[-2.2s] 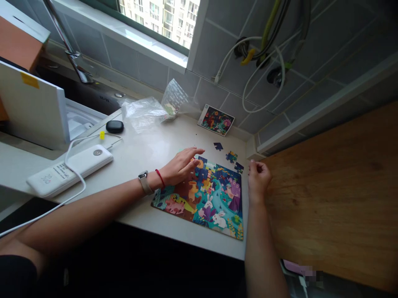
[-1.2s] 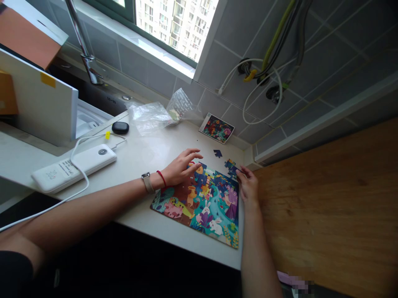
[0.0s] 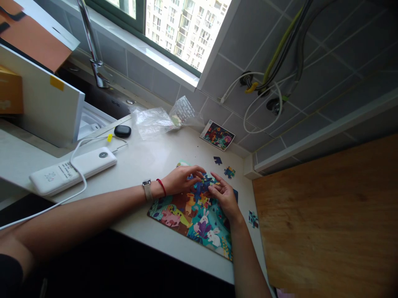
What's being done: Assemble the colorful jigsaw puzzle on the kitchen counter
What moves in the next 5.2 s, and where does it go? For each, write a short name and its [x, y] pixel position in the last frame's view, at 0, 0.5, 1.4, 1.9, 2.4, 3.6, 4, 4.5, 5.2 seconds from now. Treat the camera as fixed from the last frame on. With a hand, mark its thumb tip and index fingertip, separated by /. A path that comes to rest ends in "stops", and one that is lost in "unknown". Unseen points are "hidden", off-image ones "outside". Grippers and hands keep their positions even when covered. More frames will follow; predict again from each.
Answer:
dark blue patterned edge puzzle piece: [207, 181] [206, 183] [207, 183] [207, 184] [204, 180] [204, 180] [221, 175] [213, 176] [196, 168]
left hand: [201, 179]/[205, 175] [202, 184]/[202, 183] [200, 189]/[204, 181] [197, 190]/[205, 180] [196, 181]/[205, 172] [202, 178]/[203, 176] [192, 152]/[194, 158] [186, 145]/[192, 155] [188, 147]/[190, 157]
right hand: [209, 186]/[209, 175] [209, 185]/[211, 186] [212, 182]/[212, 184] [214, 181]/[213, 183] [209, 186]/[214, 174] [207, 184]/[206, 179] [224, 177]/[227, 177] [215, 177]/[217, 175] [197, 166]/[200, 168]

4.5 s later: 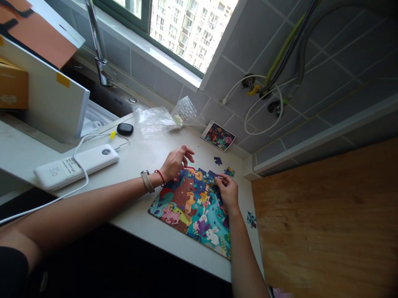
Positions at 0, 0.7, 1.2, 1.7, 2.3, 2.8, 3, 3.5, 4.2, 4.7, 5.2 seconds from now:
dark blue patterned edge puzzle piece: [213, 175] [197, 167] [194, 168] stops
left hand: [188, 144]/[193, 155] [189, 147]/[191, 157] [191, 152]/[192, 161] [190, 169]/[194, 168] [191, 171]/[193, 170] [187, 159]/[194, 160] [184, 153]/[192, 154] [184, 154]/[192, 156] [188, 163]/[188, 158] [184, 157]/[183, 162] [185, 158]/[183, 162]
right hand: [215, 177]/[217, 175] [197, 166]/[200, 167] [198, 167]/[199, 166] [197, 170]/[196, 168] [200, 169]/[197, 167] [225, 165]/[224, 162] [231, 169]/[237, 165] [223, 173]/[229, 170] [198, 201]/[201, 172] [191, 203]/[198, 172] [188, 200]/[198, 171]

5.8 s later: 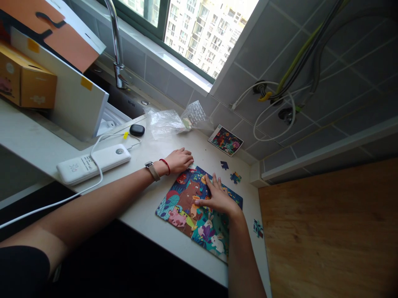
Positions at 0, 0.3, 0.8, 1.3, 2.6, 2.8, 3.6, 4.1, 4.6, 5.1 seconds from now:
dark navy corner puzzle piece: [225, 165] [225, 165] [225, 165] [225, 165] [224, 162] [223, 163] [205, 160] [210, 166] [199, 164] [195, 168]
left hand: [193, 161]/[190, 164] [193, 161]/[191, 164] [193, 161]/[191, 164] [194, 161]/[192, 164] [178, 129]/[188, 140] [180, 130]/[190, 142] [205, 163]/[199, 163] [205, 166]/[199, 165] [195, 162]/[196, 159] [190, 163]/[189, 164]
right hand: [193, 204]/[205, 175] [194, 204]/[205, 175] [194, 204]/[204, 176] [196, 198]/[207, 172] [223, 159]/[227, 158] [224, 156]/[228, 155] [214, 164]/[215, 166] [214, 170]/[212, 170] [213, 170]/[210, 170] [198, 176]/[198, 171]

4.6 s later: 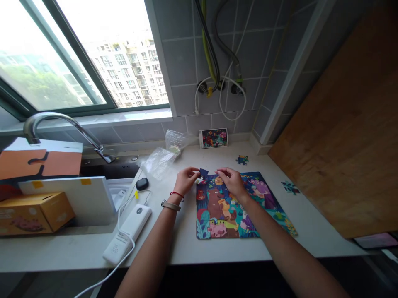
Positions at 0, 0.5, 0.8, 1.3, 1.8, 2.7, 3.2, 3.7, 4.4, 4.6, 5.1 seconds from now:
left hand: [200, 174]/[200, 172] [198, 177]/[198, 179] [198, 178]/[198, 179] [192, 181]/[202, 170] [196, 179]/[203, 174] [197, 179]/[201, 176] [197, 180]/[201, 176] [197, 179]/[200, 176] [197, 181]/[199, 175] [197, 181]/[200, 175] [189, 181]/[198, 176]
right hand: [217, 171]/[216, 172] [211, 184]/[208, 179] [209, 188]/[206, 180] [209, 189]/[205, 180] [209, 189]/[206, 179] [209, 189]/[206, 179] [209, 189]/[205, 180] [209, 189]/[205, 180] [207, 192]/[204, 183] unknown

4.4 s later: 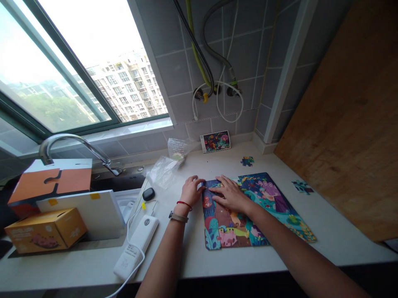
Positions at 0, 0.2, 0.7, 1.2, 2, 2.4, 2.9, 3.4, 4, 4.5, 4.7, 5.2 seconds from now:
teal and blue puzzle piece with orange spots: [246, 161] [246, 161] [246, 161] [246, 161] [246, 161] [245, 163] [245, 165] [234, 184] [239, 171] [239, 178] [235, 179] [233, 181]
left hand: [202, 187]/[204, 181] [202, 187]/[204, 181] [194, 188]/[202, 182] [197, 185]/[203, 182] [209, 180]/[212, 179] [216, 184]/[220, 182] [212, 183]/[218, 183] [225, 191]/[225, 183] [222, 188]/[224, 181] [219, 187]/[223, 186] stops

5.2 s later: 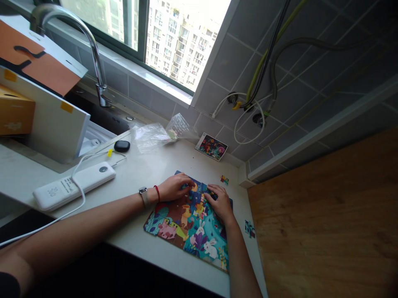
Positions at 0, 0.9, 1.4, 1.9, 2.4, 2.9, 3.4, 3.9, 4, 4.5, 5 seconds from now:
left hand: [191, 187]/[194, 189] [196, 209]/[204, 194] [197, 206]/[202, 193] [195, 194]/[200, 189] [192, 187]/[196, 186] [192, 189]/[196, 189] [193, 190]/[196, 190] [194, 199]/[199, 197] [194, 203]/[199, 201] [193, 207]/[199, 203] [193, 207]/[198, 203]
right hand: [205, 193]/[204, 188] [207, 193]/[206, 187] [207, 194]/[206, 187] [225, 187]/[219, 182] [226, 189]/[227, 183] [228, 191]/[224, 189] [213, 214]/[218, 206] [203, 208]/[203, 204] [203, 207]/[203, 204] [206, 206]/[202, 198] [205, 211]/[204, 206]

